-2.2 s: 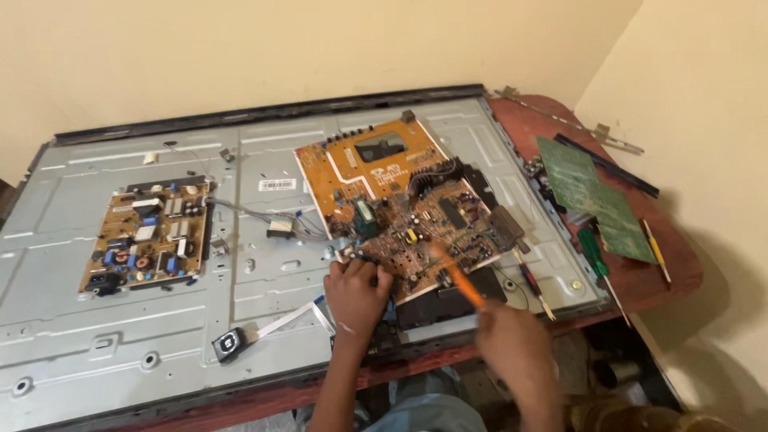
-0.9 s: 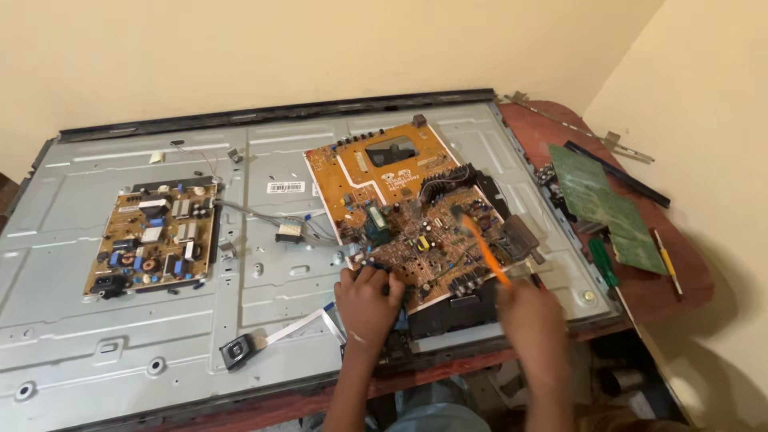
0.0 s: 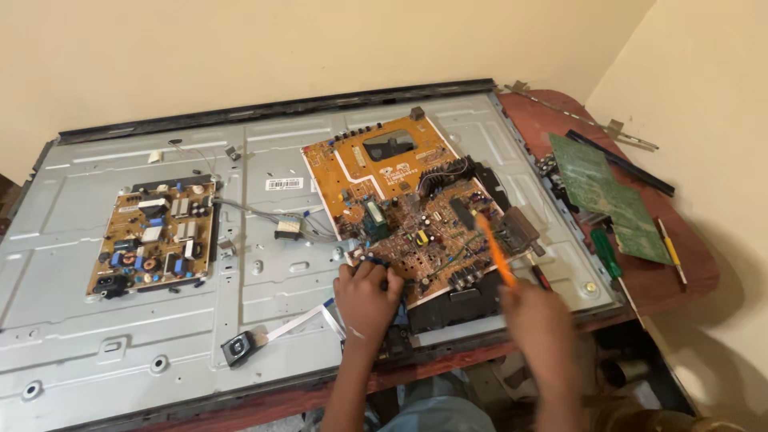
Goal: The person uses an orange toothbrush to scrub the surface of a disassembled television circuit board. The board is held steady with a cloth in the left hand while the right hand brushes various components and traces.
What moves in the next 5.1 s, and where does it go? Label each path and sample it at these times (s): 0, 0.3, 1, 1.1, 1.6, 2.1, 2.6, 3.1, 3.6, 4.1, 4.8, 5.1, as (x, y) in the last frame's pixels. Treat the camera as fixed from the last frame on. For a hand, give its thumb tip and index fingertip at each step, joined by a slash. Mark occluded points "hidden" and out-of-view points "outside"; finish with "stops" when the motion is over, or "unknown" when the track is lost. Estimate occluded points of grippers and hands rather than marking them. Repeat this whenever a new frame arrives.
orange toothbrush: (497, 253) (440, 243) (469, 252) (445, 237) (445, 307) (484, 240) (418, 291) (463, 243) (441, 303) (482, 255) (464, 295) (470, 298)
right hand: (504, 292)/(511, 295) (444, 278)/(455, 286) (482, 283)/(493, 292) (448, 273)/(456, 283) (473, 341)/(478, 340) (494, 274)/(502, 278) (441, 330)/(447, 331) (475, 274)/(486, 286) (468, 333)/(471, 323) (502, 295)/(507, 283) (488, 328)/(493, 312) (493, 336)/(498, 321)

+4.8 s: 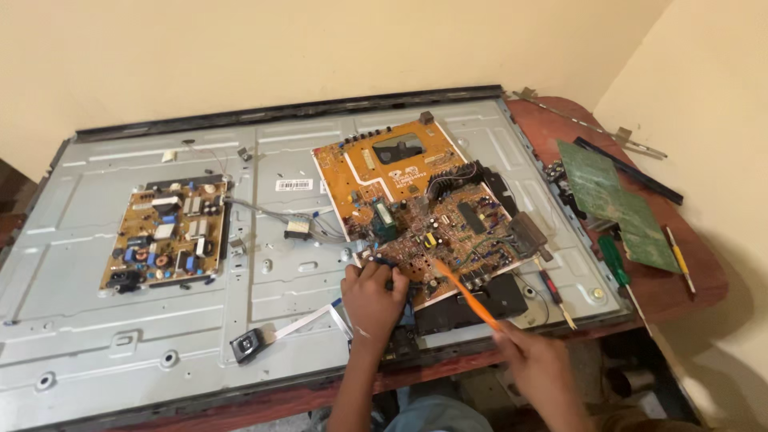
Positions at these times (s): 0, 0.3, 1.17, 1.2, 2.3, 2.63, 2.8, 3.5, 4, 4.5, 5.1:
orange toothbrush: (472, 300) (476, 304) (437, 300) (448, 307) (431, 290) (481, 298) (495, 273) (412, 282) (458, 309) (449, 303) (437, 294)
right hand: (495, 334)/(500, 319) (499, 342)/(504, 328) (464, 335)/(465, 322) (471, 339)/(474, 325) (460, 328)/(465, 321) (506, 342)/(505, 326) (518, 317)/(520, 304) (442, 318)/(444, 313) (485, 345)/(495, 333) (474, 340)/(480, 324) (463, 332)/(467, 322)

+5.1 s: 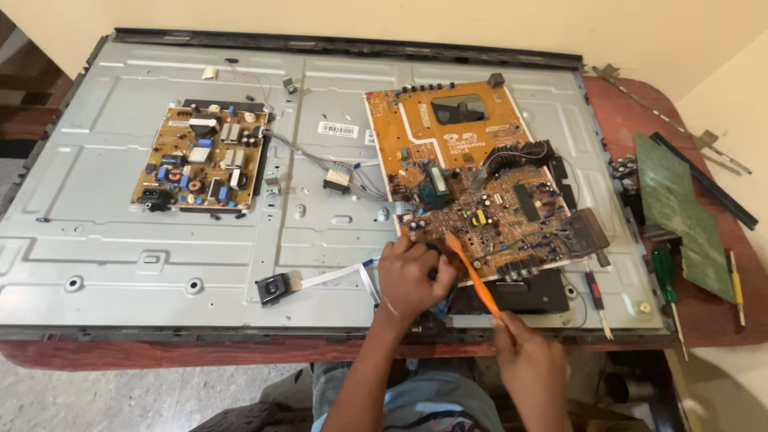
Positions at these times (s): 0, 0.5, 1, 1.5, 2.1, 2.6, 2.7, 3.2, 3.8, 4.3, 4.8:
orange toothbrush: (476, 280) (485, 298) (504, 285) (507, 230) (471, 261) (533, 249) (527, 236) (494, 270) (512, 227) (463, 267) (511, 238)
left hand: (444, 260)/(433, 268) (448, 269)/(442, 267) stops
right hand: (498, 324)/(502, 315) (505, 344)/(509, 334) (527, 332)/(529, 318) (514, 268)/(521, 274) (494, 303)/(501, 298) (549, 289)/(553, 281) (535, 274)/(537, 272) (512, 316)/(516, 305) (516, 268)/(520, 280) (478, 312)/(482, 304) (521, 279)/(526, 276)

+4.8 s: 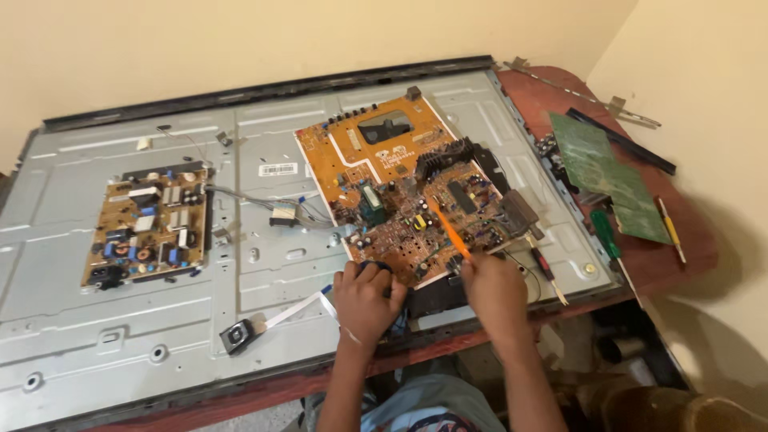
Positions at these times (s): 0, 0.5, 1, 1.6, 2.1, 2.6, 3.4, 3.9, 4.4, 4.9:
orange toothbrush: (451, 232) (416, 256) (487, 266) (415, 246) (444, 287) (491, 263) (408, 241) (464, 295) (476, 235) (408, 249)
right hand: (469, 267)/(474, 263) (441, 292)/(450, 291) (507, 309)/(510, 301) (412, 280)/(426, 274) (480, 320)/(482, 305) (525, 306)/(529, 287) (411, 287)/(422, 269) (509, 328)/(511, 308) (501, 279)/(499, 265) (427, 297)/(438, 274)

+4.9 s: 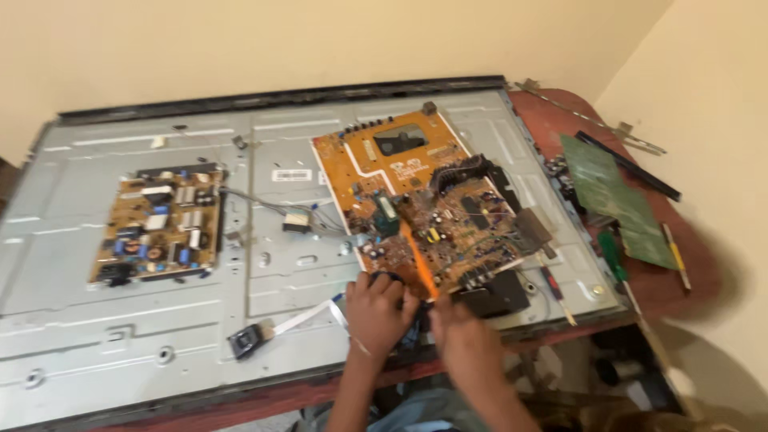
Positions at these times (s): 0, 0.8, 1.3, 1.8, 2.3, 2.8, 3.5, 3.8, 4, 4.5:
orange toothbrush: (420, 262) (503, 240) (437, 241) (467, 292) (486, 246) (411, 264) (480, 309) (524, 287) (527, 281) (438, 236)
right hand: (437, 311)/(448, 289) (517, 284)/(519, 277) (430, 297)/(445, 280) (508, 341)/(505, 313) (497, 295)/(502, 287) (425, 320)/(433, 308) (518, 338)/(523, 322) (541, 323)/(545, 305) (549, 318)/(558, 297) (432, 282)/(446, 274)

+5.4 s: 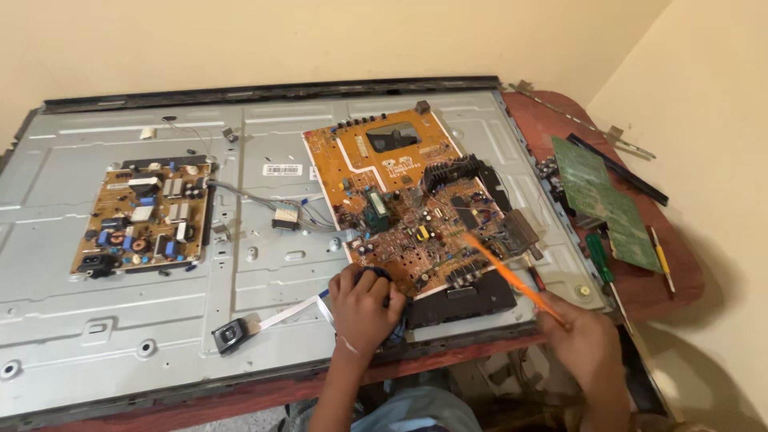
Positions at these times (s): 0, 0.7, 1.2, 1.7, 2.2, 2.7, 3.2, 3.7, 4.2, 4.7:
orange toothbrush: (514, 280) (399, 258) (457, 299) (464, 280) (479, 254) (458, 223) (409, 269) (480, 256) (493, 232) (408, 254)
right hand: (539, 314)/(543, 292) (407, 319)/(417, 288) (503, 337)/(497, 308) (511, 297)/(500, 276) (532, 266)/(520, 249) (472, 265)/(477, 259) (424, 322)/(431, 300) (534, 280)/(530, 264) (503, 266)/(513, 268) (428, 317)/(430, 282)

